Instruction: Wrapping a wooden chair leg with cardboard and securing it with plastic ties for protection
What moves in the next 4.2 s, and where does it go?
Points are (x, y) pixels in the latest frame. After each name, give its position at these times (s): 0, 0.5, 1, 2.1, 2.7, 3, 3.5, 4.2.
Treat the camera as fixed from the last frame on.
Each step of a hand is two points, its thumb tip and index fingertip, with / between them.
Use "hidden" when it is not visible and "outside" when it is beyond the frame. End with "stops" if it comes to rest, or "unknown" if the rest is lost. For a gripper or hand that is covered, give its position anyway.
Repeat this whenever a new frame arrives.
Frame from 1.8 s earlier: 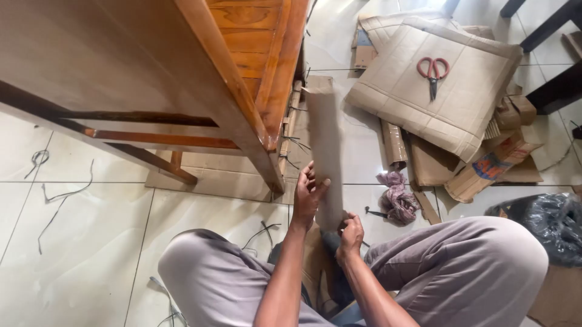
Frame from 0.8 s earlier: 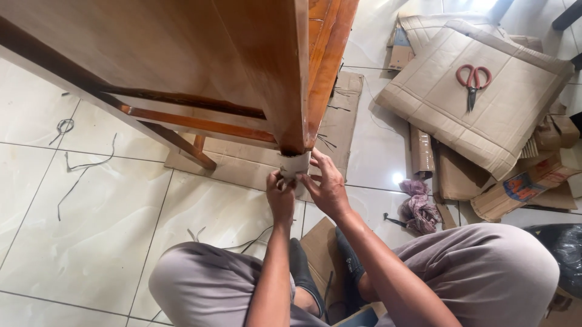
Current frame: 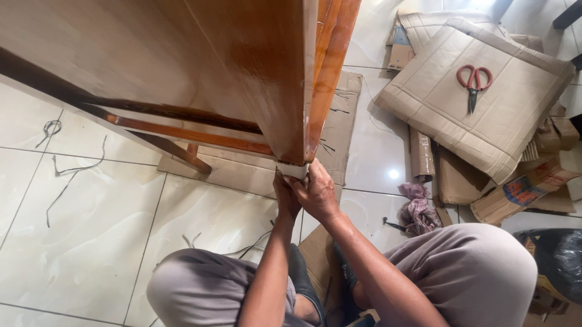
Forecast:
folded cardboard strip: (293, 172) (291, 176) (290, 180) (291, 182) (272, 184) stops
left hand: (276, 171)/(287, 164) (277, 175)/(287, 167) (292, 174)/(290, 163) (314, 186)/(269, 162) (271, 203)/(249, 176) (238, 200)/(238, 193) (209, 246)/(205, 241) (221, 240)/(222, 236)
right hand: (285, 180)/(297, 166) (282, 183)/(298, 174) (284, 189)/(297, 171) (293, 195)/(310, 166) (323, 198)/(318, 194) (316, 212)/(312, 217) (277, 239)/(276, 238) (262, 224)/(258, 219)

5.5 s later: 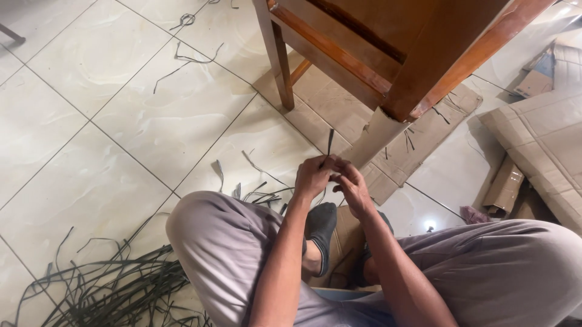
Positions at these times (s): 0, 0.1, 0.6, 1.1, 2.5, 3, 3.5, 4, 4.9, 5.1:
folded cardboard strip: (371, 140) (371, 140) (371, 140) (371, 140) (371, 140) (371, 140) (371, 140) (371, 140) (385, 135) (387, 134)
black plastic tie: (328, 156) (331, 159) (319, 188) (311, 193) (284, 215) (302, 213) (312, 177) (364, 176) (396, 140) (397, 142)
thin black plastic strand: hidden hidden hidden (318, 155) (293, 172) stops
left hand: (333, 157)/(338, 169) (339, 163)/(338, 176) (263, 145)/(258, 139) (295, 197)/(297, 191) (274, 205)/(277, 206) (293, 225)/(293, 224) (316, 178)/(303, 173) (348, 160)/(344, 158) (405, 147)/(377, 123) (399, 149)/(377, 124)
right hand: (335, 176)/(334, 162) (328, 185)/(325, 168) (309, 193)/(308, 192) (326, 163)/(323, 168) (298, 221)/(293, 210) (313, 217)/(312, 208) (321, 182)/(315, 180) (380, 183)/(377, 188) (405, 136)/(406, 127) (386, 140)/(401, 133)

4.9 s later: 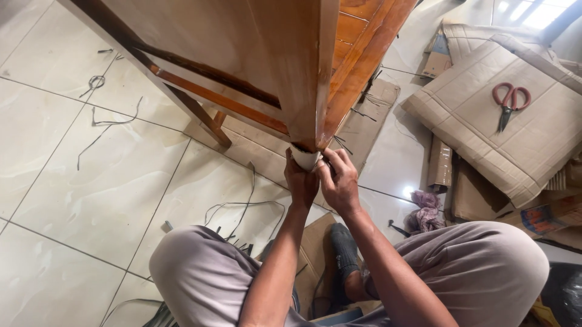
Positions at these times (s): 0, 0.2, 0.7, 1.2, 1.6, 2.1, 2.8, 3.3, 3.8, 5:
black plastic tie: (317, 161) (321, 161) (301, 162) (290, 154) (293, 171) (302, 173) (310, 176) (314, 182) (314, 180) (312, 176)
left hand: (332, 161)/(299, 148) (329, 163)/(302, 145) (313, 175)/(295, 141) (290, 141)/(292, 137) (289, 168)/(292, 164) (293, 173)/(296, 171) (319, 177)/(319, 176) (325, 175)/(325, 176) (327, 176)/(325, 175) (312, 189)/(323, 186)
right hand: (319, 160)/(317, 151) (302, 169)/(315, 158) (296, 162)/(311, 155) (298, 161)/(308, 149) (297, 162)/(306, 148) (329, 165)/(321, 143) (325, 162)/(324, 155) (323, 181)/(321, 176) (319, 187)/(315, 189) (317, 178)/(320, 183)

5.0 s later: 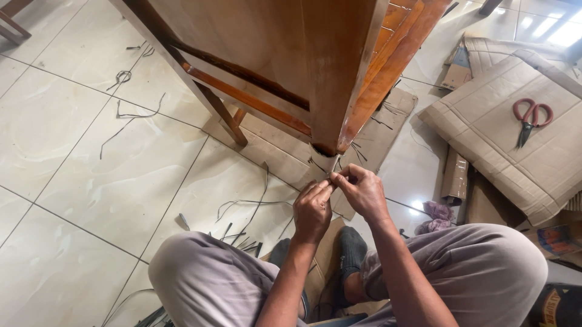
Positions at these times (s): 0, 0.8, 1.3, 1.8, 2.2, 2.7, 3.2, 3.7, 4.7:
left hand: (327, 188)/(338, 186) (316, 179)/(319, 177) (321, 176)/(325, 173) (325, 174)/(324, 174) (325, 180)/(326, 182) (324, 179)/(327, 179) (325, 173)/(323, 174) (327, 172)/(323, 173) (333, 188)/(338, 172)
right hand: (332, 177)/(335, 183) (341, 170)/(341, 172) (333, 172)/(333, 174) (338, 174)/(334, 170) (345, 181)/(332, 170) (337, 175)/(334, 173) (334, 178)/(334, 177) (334, 175)/(337, 178) (337, 184)/(338, 192)

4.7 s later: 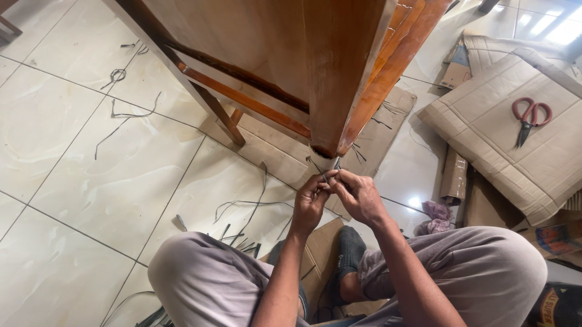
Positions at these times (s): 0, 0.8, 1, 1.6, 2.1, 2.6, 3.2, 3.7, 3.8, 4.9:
left hand: (331, 188)/(336, 171) (308, 173)/(315, 178) (306, 171)/(310, 176) (301, 157)/(306, 168) (301, 153)/(303, 167) (320, 167)/(310, 164) (323, 165)/(305, 162) (325, 165)/(318, 166) (325, 164)/(320, 166) (329, 168)/(331, 168)
right hand: (335, 184)/(336, 192) (341, 162)/(344, 161) (345, 156)/(348, 161) (363, 143)/(358, 162) (353, 141)/(356, 159) (339, 164)/(341, 159) (329, 176)/(330, 169) (328, 178)/(326, 170) (330, 177)/(329, 172) (341, 168)/(344, 166)

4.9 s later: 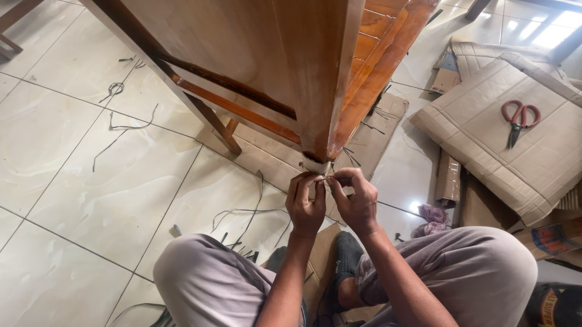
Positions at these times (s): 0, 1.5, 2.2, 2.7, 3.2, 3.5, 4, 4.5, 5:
left hand: (320, 177)/(323, 177) (312, 184)/(315, 186) (304, 178)/(305, 178) (305, 181)/(309, 183) (314, 180)/(318, 186) (309, 180)/(312, 183) (320, 185)/(301, 161) (340, 183)/(320, 156) (339, 169)/(321, 149)
right hand: (332, 177)/(335, 175) (337, 178)/(338, 170) (334, 187)/(335, 186) (351, 165)/(347, 168) (340, 148)/(340, 153) (341, 149)/(338, 151) (325, 186)/(328, 170) (319, 187)/(321, 189) (326, 181)/(327, 180)

